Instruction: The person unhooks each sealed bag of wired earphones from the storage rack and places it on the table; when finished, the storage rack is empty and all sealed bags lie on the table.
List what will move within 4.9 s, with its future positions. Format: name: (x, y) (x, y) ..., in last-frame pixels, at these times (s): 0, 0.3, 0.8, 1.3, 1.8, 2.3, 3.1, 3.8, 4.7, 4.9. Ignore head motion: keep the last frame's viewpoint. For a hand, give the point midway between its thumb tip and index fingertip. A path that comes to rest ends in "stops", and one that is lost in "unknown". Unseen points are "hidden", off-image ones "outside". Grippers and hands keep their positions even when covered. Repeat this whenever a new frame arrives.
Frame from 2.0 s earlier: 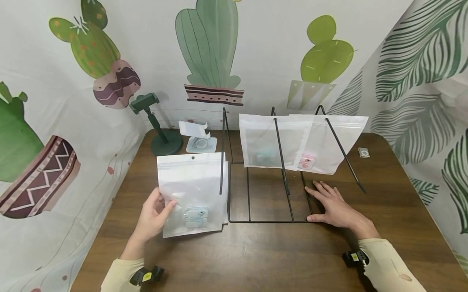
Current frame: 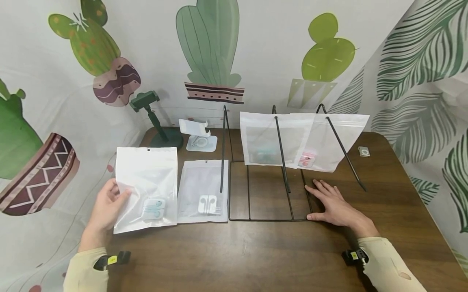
left hand: (129, 188) (127, 185) (129, 180) (130, 181) (131, 186) (132, 186) (134, 187) (165, 181) (208, 192) (215, 193)

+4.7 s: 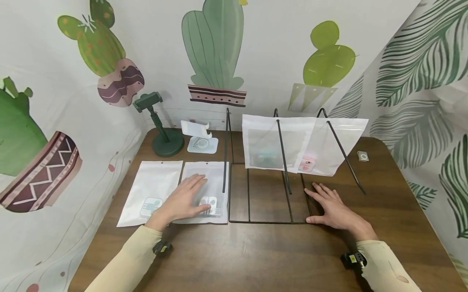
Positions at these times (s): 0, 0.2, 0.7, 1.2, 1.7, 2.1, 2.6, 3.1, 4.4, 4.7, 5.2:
left hand: (209, 193) (216, 194) (227, 198) (231, 201) stops

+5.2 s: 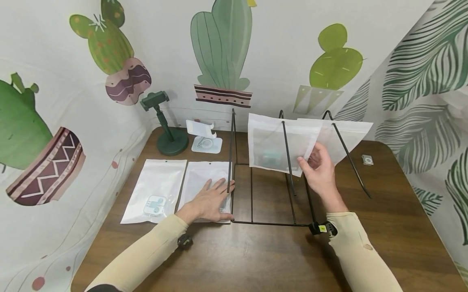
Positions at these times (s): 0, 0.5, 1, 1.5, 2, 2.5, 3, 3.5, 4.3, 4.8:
white sealed bag with mint green earphones: (282, 145) (280, 145) (282, 147) (282, 149) (283, 153) (283, 156) (284, 159) (285, 162) (285, 168) (286, 172)
right hand: (305, 151) (303, 155) (304, 154) (304, 156) (305, 159) (307, 163) (307, 166) (307, 168) (309, 174) (310, 177)

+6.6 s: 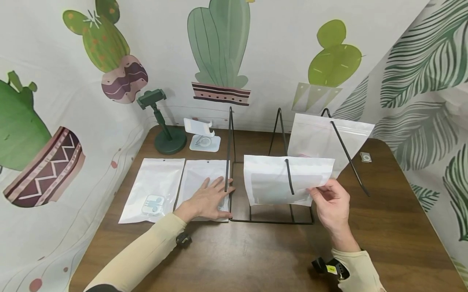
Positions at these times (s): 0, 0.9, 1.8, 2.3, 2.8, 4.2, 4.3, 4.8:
white sealed bag with mint green earphones: (286, 181) (287, 189) (286, 194) (287, 196) (287, 199) (290, 206) (291, 206) (293, 212)
right hand: (311, 186) (312, 192) (312, 197) (313, 198) (312, 200) (315, 208) (316, 209) (320, 211)

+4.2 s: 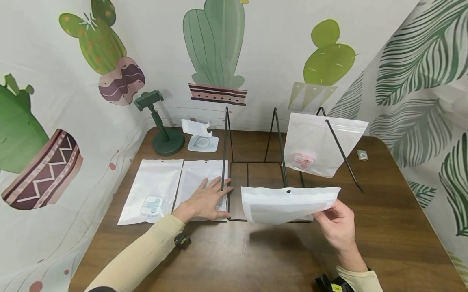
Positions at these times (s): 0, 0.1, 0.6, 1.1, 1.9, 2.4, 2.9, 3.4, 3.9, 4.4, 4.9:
white sealed bag with mint green earphones: (287, 204) (288, 205) (290, 210) (303, 209) (324, 201) (330, 202) (335, 201) (344, 201) stops
right hand: (312, 205) (313, 207) (317, 209) (329, 209) (349, 203) (356, 202) (362, 200) (371, 199) (376, 196) (373, 194) (372, 193)

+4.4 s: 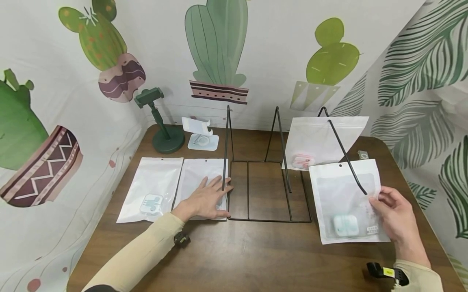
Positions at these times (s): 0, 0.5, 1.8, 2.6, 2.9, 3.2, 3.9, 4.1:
white sealed bag with mint green earphones: (349, 202) (349, 201) (344, 202) (341, 205) stops
right hand: (374, 195) (373, 194) (366, 193) (367, 198) (367, 198) (367, 199) (357, 186) (352, 182)

